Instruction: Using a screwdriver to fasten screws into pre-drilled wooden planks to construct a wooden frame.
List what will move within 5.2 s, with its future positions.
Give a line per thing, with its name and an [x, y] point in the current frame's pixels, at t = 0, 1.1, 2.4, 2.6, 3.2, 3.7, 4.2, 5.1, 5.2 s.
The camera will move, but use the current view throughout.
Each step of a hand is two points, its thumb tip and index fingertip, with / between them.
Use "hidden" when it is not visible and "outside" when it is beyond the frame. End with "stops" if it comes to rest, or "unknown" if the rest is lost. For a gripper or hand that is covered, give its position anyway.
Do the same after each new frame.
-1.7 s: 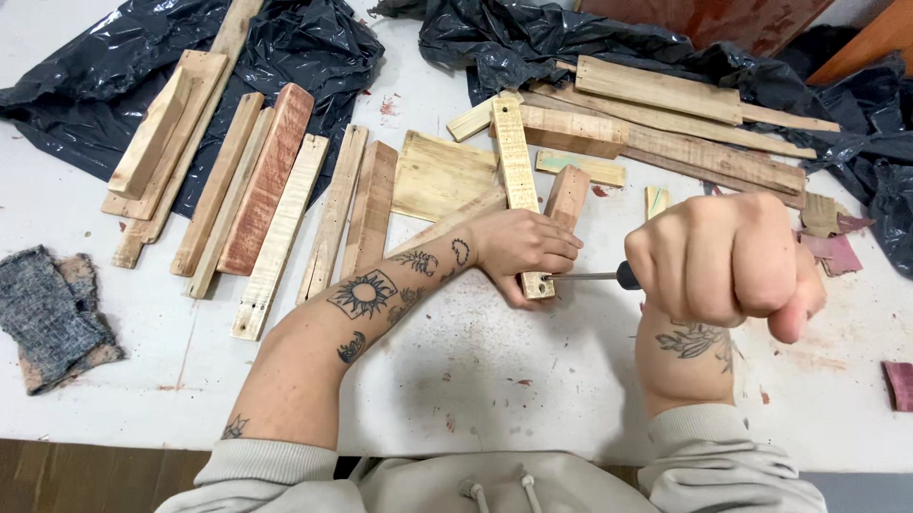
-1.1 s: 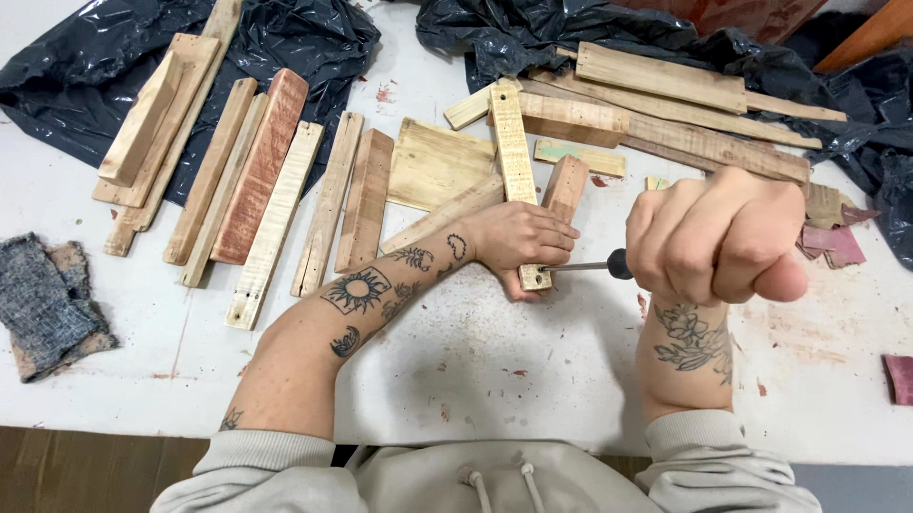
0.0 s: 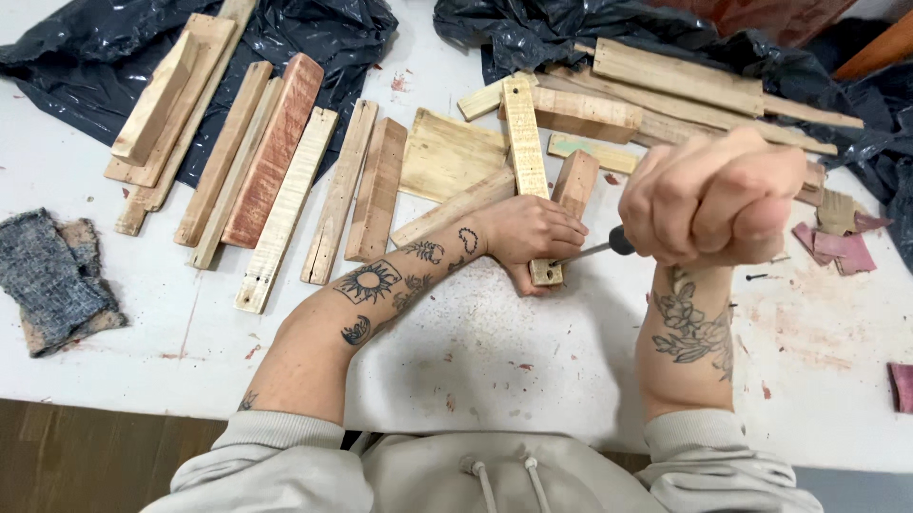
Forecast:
black and orange screwdriver: [622, 239] [646, 255] [654, 240] [652, 234] [650, 239] [646, 240] [653, 230] [650, 237] [640, 238]
left hand: [547, 292]/[574, 253] [548, 292]/[575, 253] [560, 280]/[554, 264] [561, 281]/[554, 264] [540, 309]/[577, 249] [554, 293]/[578, 252] [555, 289]/[571, 250] stops
right hand: [774, 221]/[720, 247] [858, 253]/[767, 272] [791, 206]/[767, 243] [800, 191]/[760, 228] [825, 250]/[775, 234] [773, 213]/[766, 242] [784, 168]/[745, 221] [818, 277]/[781, 233] [806, 256]/[774, 229]

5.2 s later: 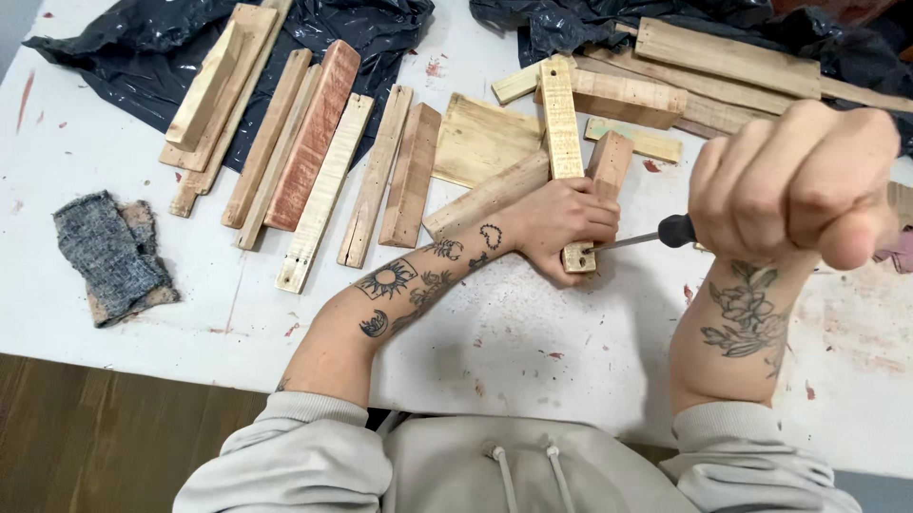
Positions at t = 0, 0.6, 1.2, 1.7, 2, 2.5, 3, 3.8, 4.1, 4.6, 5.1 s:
black and orange screwdriver: [676, 231] [659, 255] [689, 231] [690, 234] [685, 242] [654, 272] [695, 245] [715, 236] [707, 240] [703, 250] [706, 233]
right hand: [858, 253]/[824, 225] [841, 298]/[804, 292] [861, 209]/[841, 240] [859, 167]/[827, 233] [874, 183]/[802, 252] [816, 271]/[749, 314] [908, 246]/[852, 243] outside/[880, 237] outside/[872, 239] [892, 221]/[856, 251] outside/[854, 221]

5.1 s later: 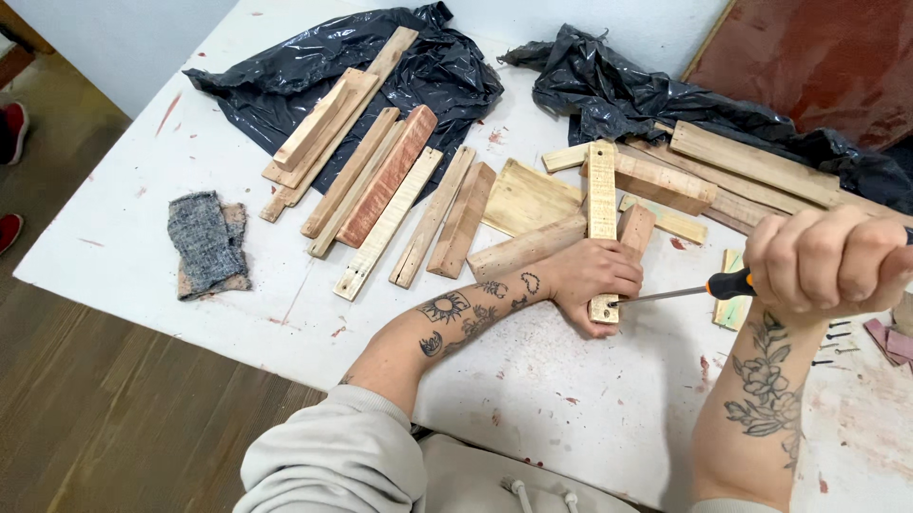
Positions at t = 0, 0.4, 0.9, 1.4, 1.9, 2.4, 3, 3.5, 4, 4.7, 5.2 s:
black and orange screwdriver: [725, 285] [725, 290] [723, 288] [718, 285] [722, 289] [739, 287] [821, 336] [820, 326] [836, 404] [894, 401] hidden
reddish-brown wooden block: [635, 231] [637, 231] [636, 231] [637, 232] [637, 232] [633, 229] [628, 243] [628, 292] [635, 321] [654, 318] [647, 330]
left hand: [614, 332]/[628, 300] [613, 331]/[627, 299] [613, 332]/[628, 299] [611, 331]/[623, 300] [612, 333]/[623, 302] [615, 332]/[621, 300] [593, 327]/[621, 286] [593, 335]/[613, 284] [584, 320]/[608, 288] [589, 329]/[614, 274] [583, 330]/[594, 299]
right hand: [912, 253]/[853, 290] outside/[848, 298] outside/[843, 301] [895, 253]/[826, 293] [907, 255]/[824, 290] [910, 253]/[842, 275] [674, 268]/[667, 255] [660, 301]/[654, 274] [654, 349]/[661, 324] [690, 299]/[687, 271] [688, 214]/[710, 207]

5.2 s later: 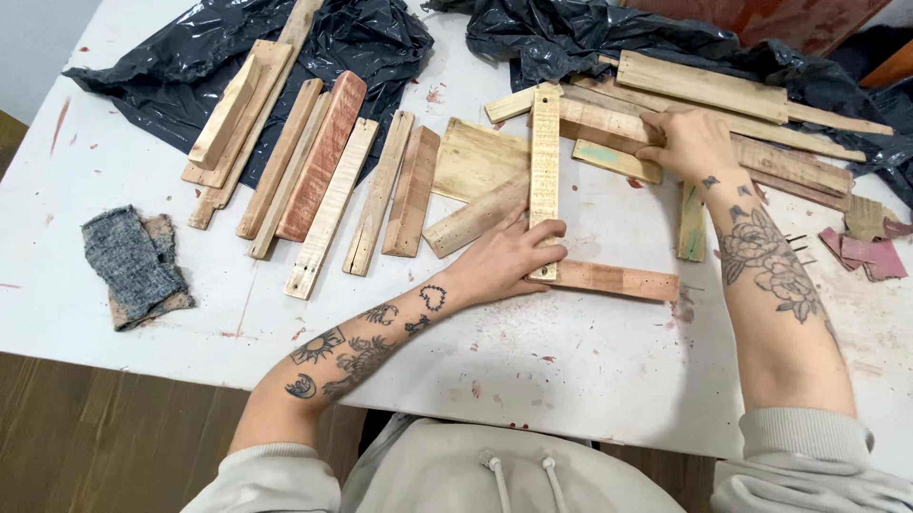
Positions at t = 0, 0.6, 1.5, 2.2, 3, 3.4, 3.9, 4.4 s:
black and orange screwdriver: hidden hidden [870, 394] [659, 262] [761, 340] [660, 271] [625, 270] [613, 261]
reddish-brown wooden block: [611, 281] [607, 301] [609, 302] [606, 300] [568, 288] [609, 297] [606, 295] [597, 294]
thick tan wooden block: [611, 127] [625, 134] [629, 141] stops
left hand: [549, 290]/[555, 259] [551, 304]/[564, 270] [551, 301]/[561, 272] [534, 299]/[546, 252] [537, 301]/[548, 250] [531, 291]/[550, 252] stops
right hand: [640, 153]/[661, 143] [663, 156]/[686, 148] [658, 305]/[655, 278] [750, 220]/[716, 228] [571, 297]/[555, 249] [726, 222]/[728, 221] [662, 225]/[678, 229] [658, 216]/[668, 208]

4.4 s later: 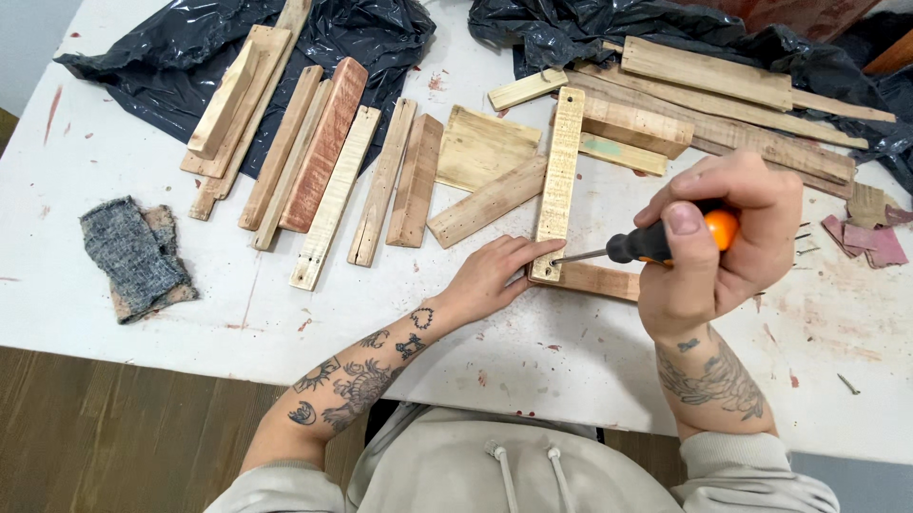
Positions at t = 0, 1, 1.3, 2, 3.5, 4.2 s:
black and orange screwdriver: [633, 247] [650, 279] [676, 282] [612, 255] stops
left hand: [532, 278]/[561, 242] [553, 291]/[568, 233] [553, 294]/[561, 244] [568, 298]/[572, 229] [560, 289]/[556, 259] [558, 288]/[556, 260]
right hand: [682, 199]/[690, 192] [624, 321]/[604, 314] [686, 366]/[677, 311] [747, 297]/[705, 273] [703, 256]/[689, 260] [699, 246]/[688, 265]

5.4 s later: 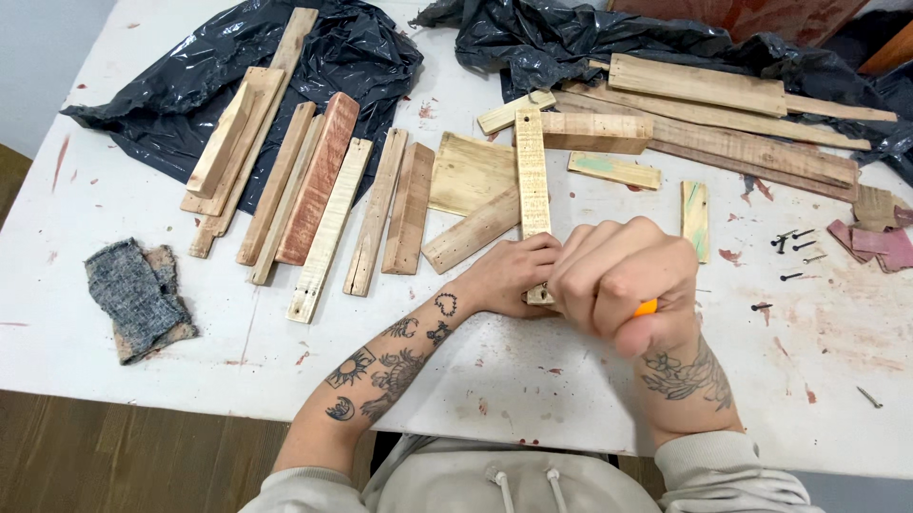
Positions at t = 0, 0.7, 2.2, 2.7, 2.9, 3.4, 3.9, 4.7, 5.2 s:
black and orange screwdriver: [642, 306] [588, 284] [590, 279] [578, 278] [580, 279] [619, 224] [574, 271] [566, 296] [585, 253]
reddish-brown wooden block: hidden [595, 314] [600, 313] [598, 313] [602, 313] [613, 309] [608, 312] [592, 317] [611, 323]
left hand: [553, 313]/[556, 284] [561, 317]/[558, 284] [575, 320]/[551, 285] [574, 318]/[553, 286] [574, 319]/[551, 289] [577, 320]/[557, 283] [577, 318]/[551, 286] [574, 323]/[555, 287] [565, 293]/[552, 290]
right hand: [633, 354]/[619, 343] [677, 316]/[650, 318] [673, 248]/[647, 277] [650, 240]/[631, 271] [682, 316]/[675, 292] [699, 133]/[682, 196] [646, 263]/[661, 266] [604, 267]/[597, 309] outside/[624, 448]

